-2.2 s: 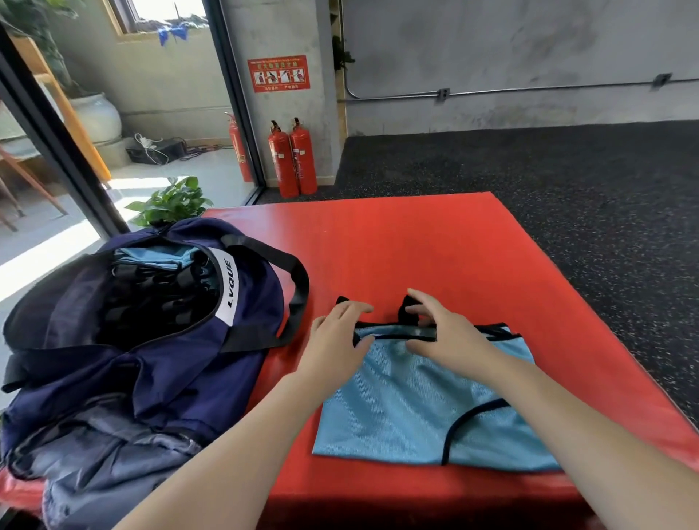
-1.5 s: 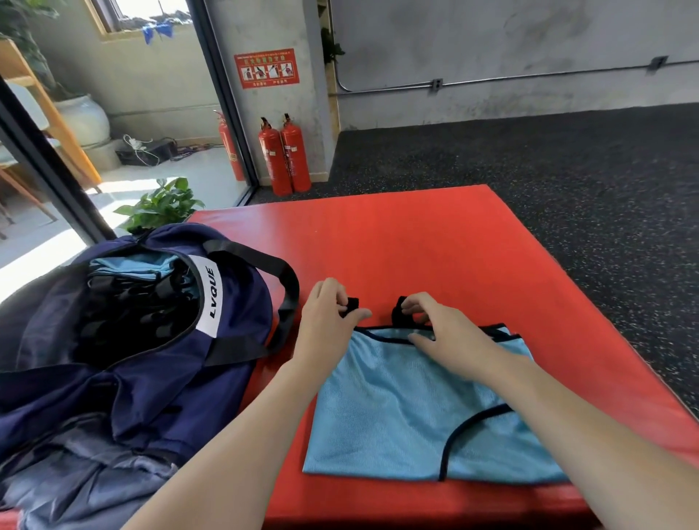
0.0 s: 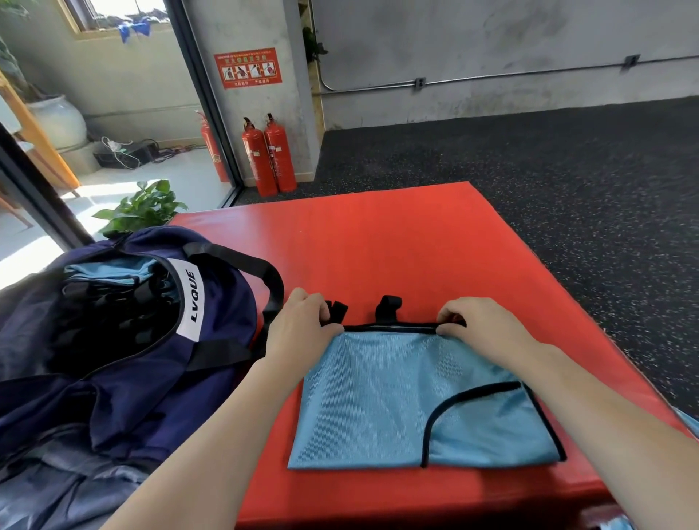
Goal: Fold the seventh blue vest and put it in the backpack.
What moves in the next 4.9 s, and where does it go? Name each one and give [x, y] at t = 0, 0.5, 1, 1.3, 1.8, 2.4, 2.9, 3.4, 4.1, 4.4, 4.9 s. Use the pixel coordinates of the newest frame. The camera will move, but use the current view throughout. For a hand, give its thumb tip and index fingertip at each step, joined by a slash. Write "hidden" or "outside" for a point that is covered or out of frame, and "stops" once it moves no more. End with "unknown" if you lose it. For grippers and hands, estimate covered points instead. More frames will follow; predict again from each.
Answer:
light blue vest with black trim: [417, 396] [389, 404] [399, 394] [394, 384] [389, 397] [397, 419] [392, 389] [390, 372] [387, 371] [383, 368] [411, 347]
left hand: [341, 323]/[324, 319] [393, 321]/[375, 299] [433, 344]/[417, 306] [393, 386]/[381, 337] outside/[345, 472] [334, 489]/[335, 490] [321, 360]/[325, 360] [340, 378]/[337, 346] [334, 358]/[347, 350] [343, 341]/[357, 341] [375, 386]/[376, 371]
right hand: [436, 327]/[438, 324] [449, 386]/[465, 382] [454, 417]/[473, 411] [459, 417]/[459, 405] [457, 518]/[437, 453] [474, 469]/[464, 452] [430, 339]/[434, 337] [415, 320]/[431, 327] [413, 317]/[424, 301] [391, 368]/[399, 369] [433, 345]/[442, 329]

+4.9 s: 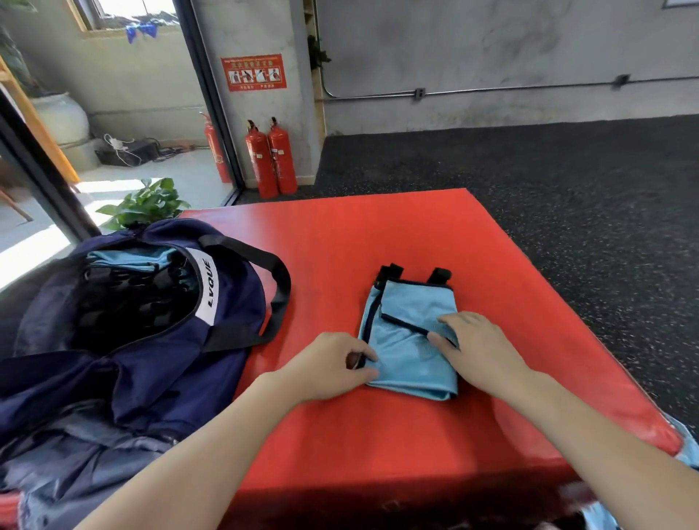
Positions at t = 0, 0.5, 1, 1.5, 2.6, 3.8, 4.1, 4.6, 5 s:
light blue vest with black trim: [411, 337] [411, 332] [410, 325] [416, 333] [420, 363] [405, 363] [392, 372] [309, 337] [138, 326]
left hand: [377, 370]/[378, 357] [359, 368]/[374, 373] [376, 366]/[374, 370] [382, 344]/[383, 352] [389, 342]/[398, 338] [388, 354]/[397, 335] [371, 350]/[379, 345] [292, 353]/[288, 320] [131, 346]/[107, 318]
right hand: [430, 335]/[439, 322] [405, 395]/[406, 383] [404, 377]/[411, 375] [441, 368]/[450, 366] [432, 328]/[444, 336] [421, 365]/[408, 351] [409, 369]/[402, 357] [358, 326]/[374, 306] [209, 318]/[188, 317]

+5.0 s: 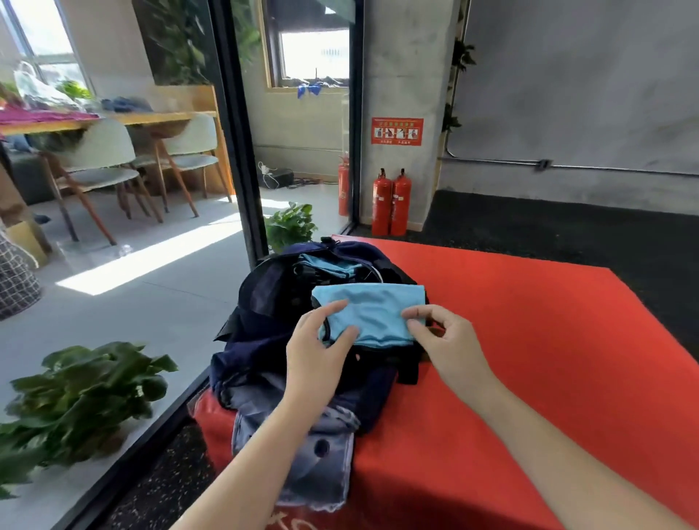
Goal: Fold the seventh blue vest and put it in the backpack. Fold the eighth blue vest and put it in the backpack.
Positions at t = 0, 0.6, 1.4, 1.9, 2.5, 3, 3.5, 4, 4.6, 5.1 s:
light blue vest with black trim: [371, 315] [315, 304] [301, 324] stops
navy duffel backpack: [306, 355] [306, 355] [317, 348] [304, 311] [324, 349] [389, 320] stops
left hand: [358, 328]/[349, 303] [289, 318]/[289, 313] [256, 326]/[240, 322] [234, 220]/[236, 225] [348, 309]/[353, 296] outside outside outside outside outside
right hand: [410, 324]/[401, 318] [338, 321]/[332, 322] [354, 337]/[365, 337] [328, 232]/[339, 230] [416, 326]/[426, 329] outside outside outside outside outside

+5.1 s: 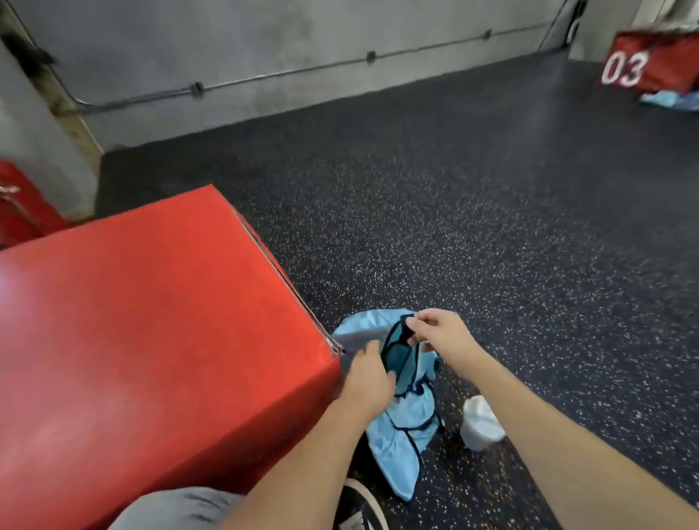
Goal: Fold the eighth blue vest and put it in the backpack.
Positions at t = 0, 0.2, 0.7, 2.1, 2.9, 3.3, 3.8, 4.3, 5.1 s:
light blue vest with black trim: [402, 382] [406, 362] [393, 287] [34, 242] [130, 347] [134, 357] [86, 361] outside outside
left hand: [392, 371]/[380, 347] [388, 329]/[374, 299] [315, 192]/[308, 217] outside [6, 394]/outside outside outside unknown
right hand: [410, 322]/[410, 330] [411, 258]/[412, 262] outside outside [75, 350]/[84, 342] [3, 347]/[10, 314] outside outside unknown

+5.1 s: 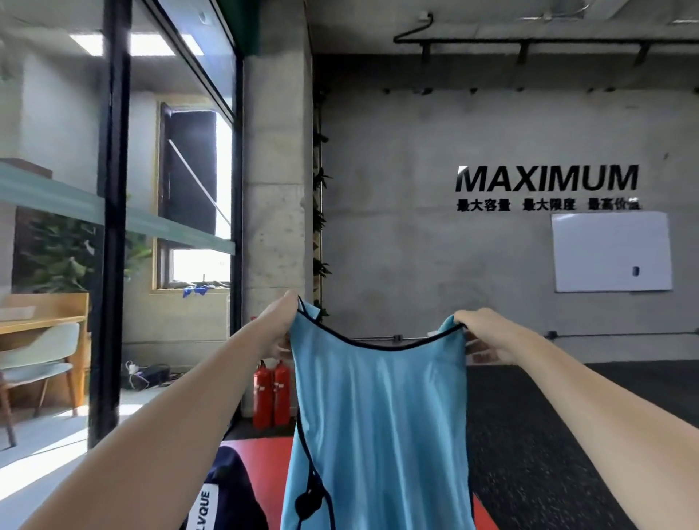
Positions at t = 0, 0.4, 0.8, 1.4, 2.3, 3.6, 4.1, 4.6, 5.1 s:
light blue vest with black trim: [382, 432] [374, 436] [369, 469] outside outside outside outside [369, 529] outside
left hand: [295, 301]/[306, 319] [283, 311]/[286, 314] [312, 349]/[307, 351] [331, 438]/[335, 421] outside outside outside outside outside
right hand: [456, 328]/[442, 338] [429, 330]/[437, 331] [418, 364]/[413, 365] [387, 461]/[383, 445] outside outside outside outside outside

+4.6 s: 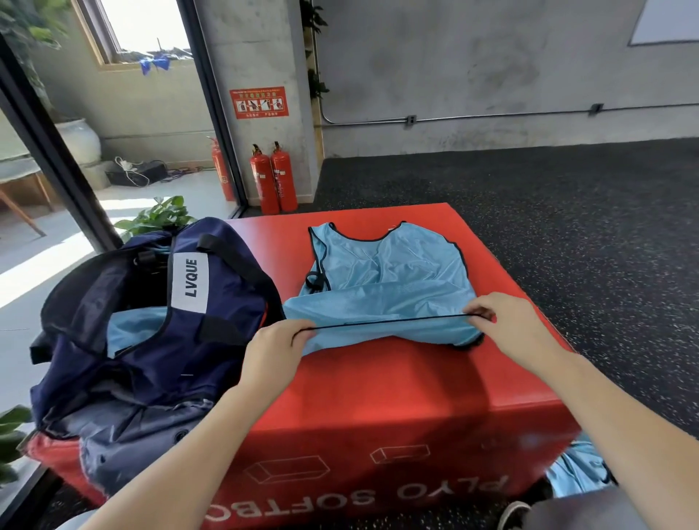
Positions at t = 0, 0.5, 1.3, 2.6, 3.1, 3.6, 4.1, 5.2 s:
light blue vest with black trim: [384, 286] [391, 296] [393, 313] [401, 305] [399, 303] [396, 303] [395, 304] [388, 311]
left hand: [307, 329]/[315, 328] [274, 355]/[289, 348] [348, 371]/[340, 349] [327, 311]/[326, 298] [323, 312]/[328, 304] [336, 317]/[341, 313] [329, 309]/[341, 304] [278, 347]/[290, 352]
right hand: [469, 322]/[463, 315] [508, 332]/[494, 325] [424, 360]/[425, 341] [363, 354]/[365, 327] [358, 322]/[354, 317] [363, 325]/[357, 321] [380, 324]/[375, 317] [507, 359]/[482, 355]

